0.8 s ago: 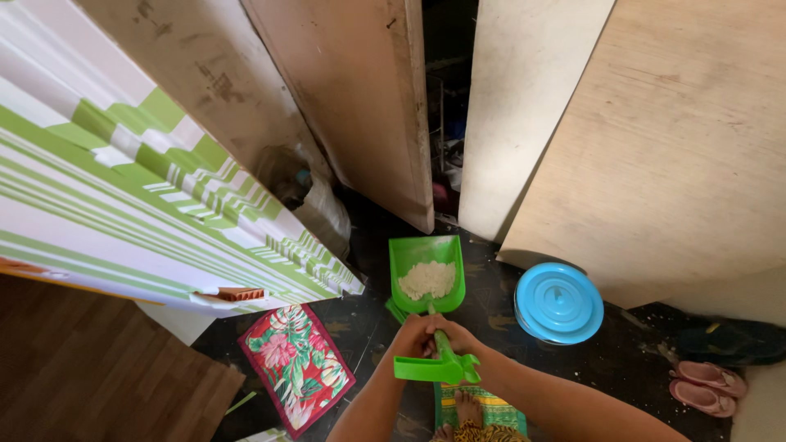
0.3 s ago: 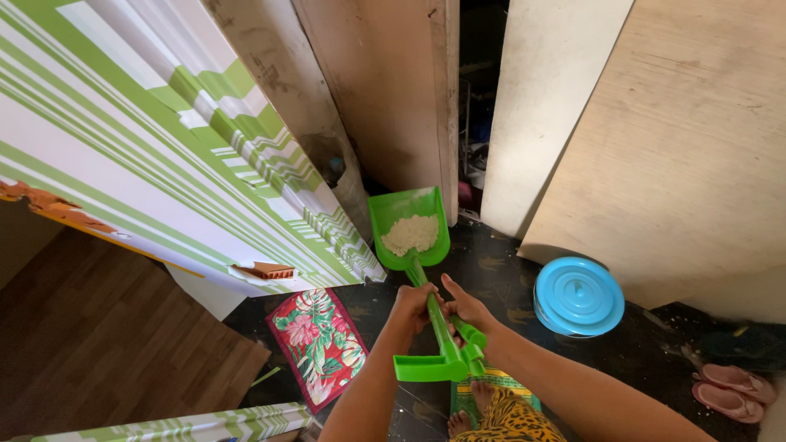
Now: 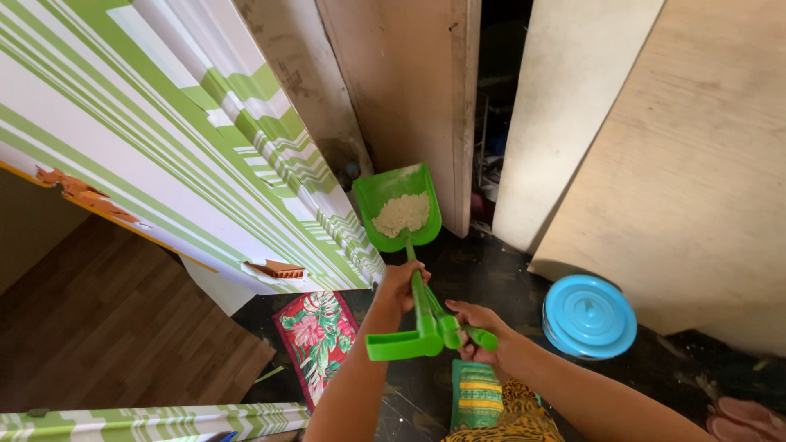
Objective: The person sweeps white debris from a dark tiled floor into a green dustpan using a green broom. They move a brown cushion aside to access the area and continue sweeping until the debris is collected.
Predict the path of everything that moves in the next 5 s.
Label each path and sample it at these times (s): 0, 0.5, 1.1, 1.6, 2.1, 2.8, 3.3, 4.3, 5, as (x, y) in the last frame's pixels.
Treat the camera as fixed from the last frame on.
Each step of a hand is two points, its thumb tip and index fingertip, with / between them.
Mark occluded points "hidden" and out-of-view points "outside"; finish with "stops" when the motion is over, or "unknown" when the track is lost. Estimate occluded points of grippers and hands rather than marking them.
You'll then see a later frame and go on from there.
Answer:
green long-handled dustpan: (402, 221) (386, 157) (368, 126) (353, 119) (352, 127) (335, 121) (329, 117) (320, 104) (293, 115)
green broom: (462, 329) (473, 298) (483, 238) (482, 233) (494, 241) (468, 213) (458, 200) (445, 195) (438, 163)
left hand: (420, 263)/(419, 267) (412, 206)/(413, 210) (420, 173)/(422, 181) (402, 175)/(406, 176) (393, 191)/(405, 195) (382, 193)/(390, 201) (375, 185)/(384, 196) (364, 174)/(374, 180) (344, 181)/(350, 182)
right hand: (451, 300)/(460, 321) (473, 279)/(487, 288) (493, 241)/(495, 236) (496, 239)/(500, 233) (514, 249)/(512, 243) (497, 243)/(495, 243) (480, 227)/(474, 226) (457, 218)/(457, 217) (464, 196)/(459, 179)

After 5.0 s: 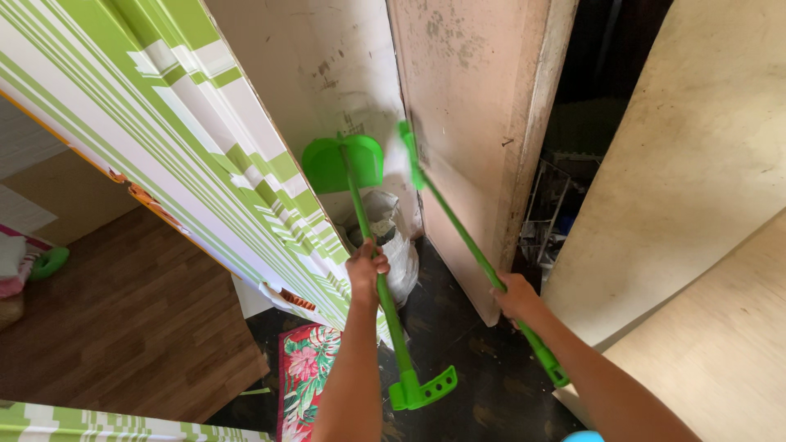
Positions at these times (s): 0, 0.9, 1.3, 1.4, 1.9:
green long-handled dustpan: (345, 166) (368, 168) (417, 188) (430, 203) (455, 364)
green broom: (473, 249) (484, 276) (503, 323) (508, 335) (502, 433)
left hand: (371, 240)/(378, 242) (386, 236)/(394, 236) (421, 224)/(430, 229) (434, 228)/(437, 234) (465, 299)/(471, 300)
right hand: (487, 294)/(489, 272) (499, 314)/(500, 296) (506, 340)/(512, 351) (513, 346)/(516, 358) (517, 441)/outside

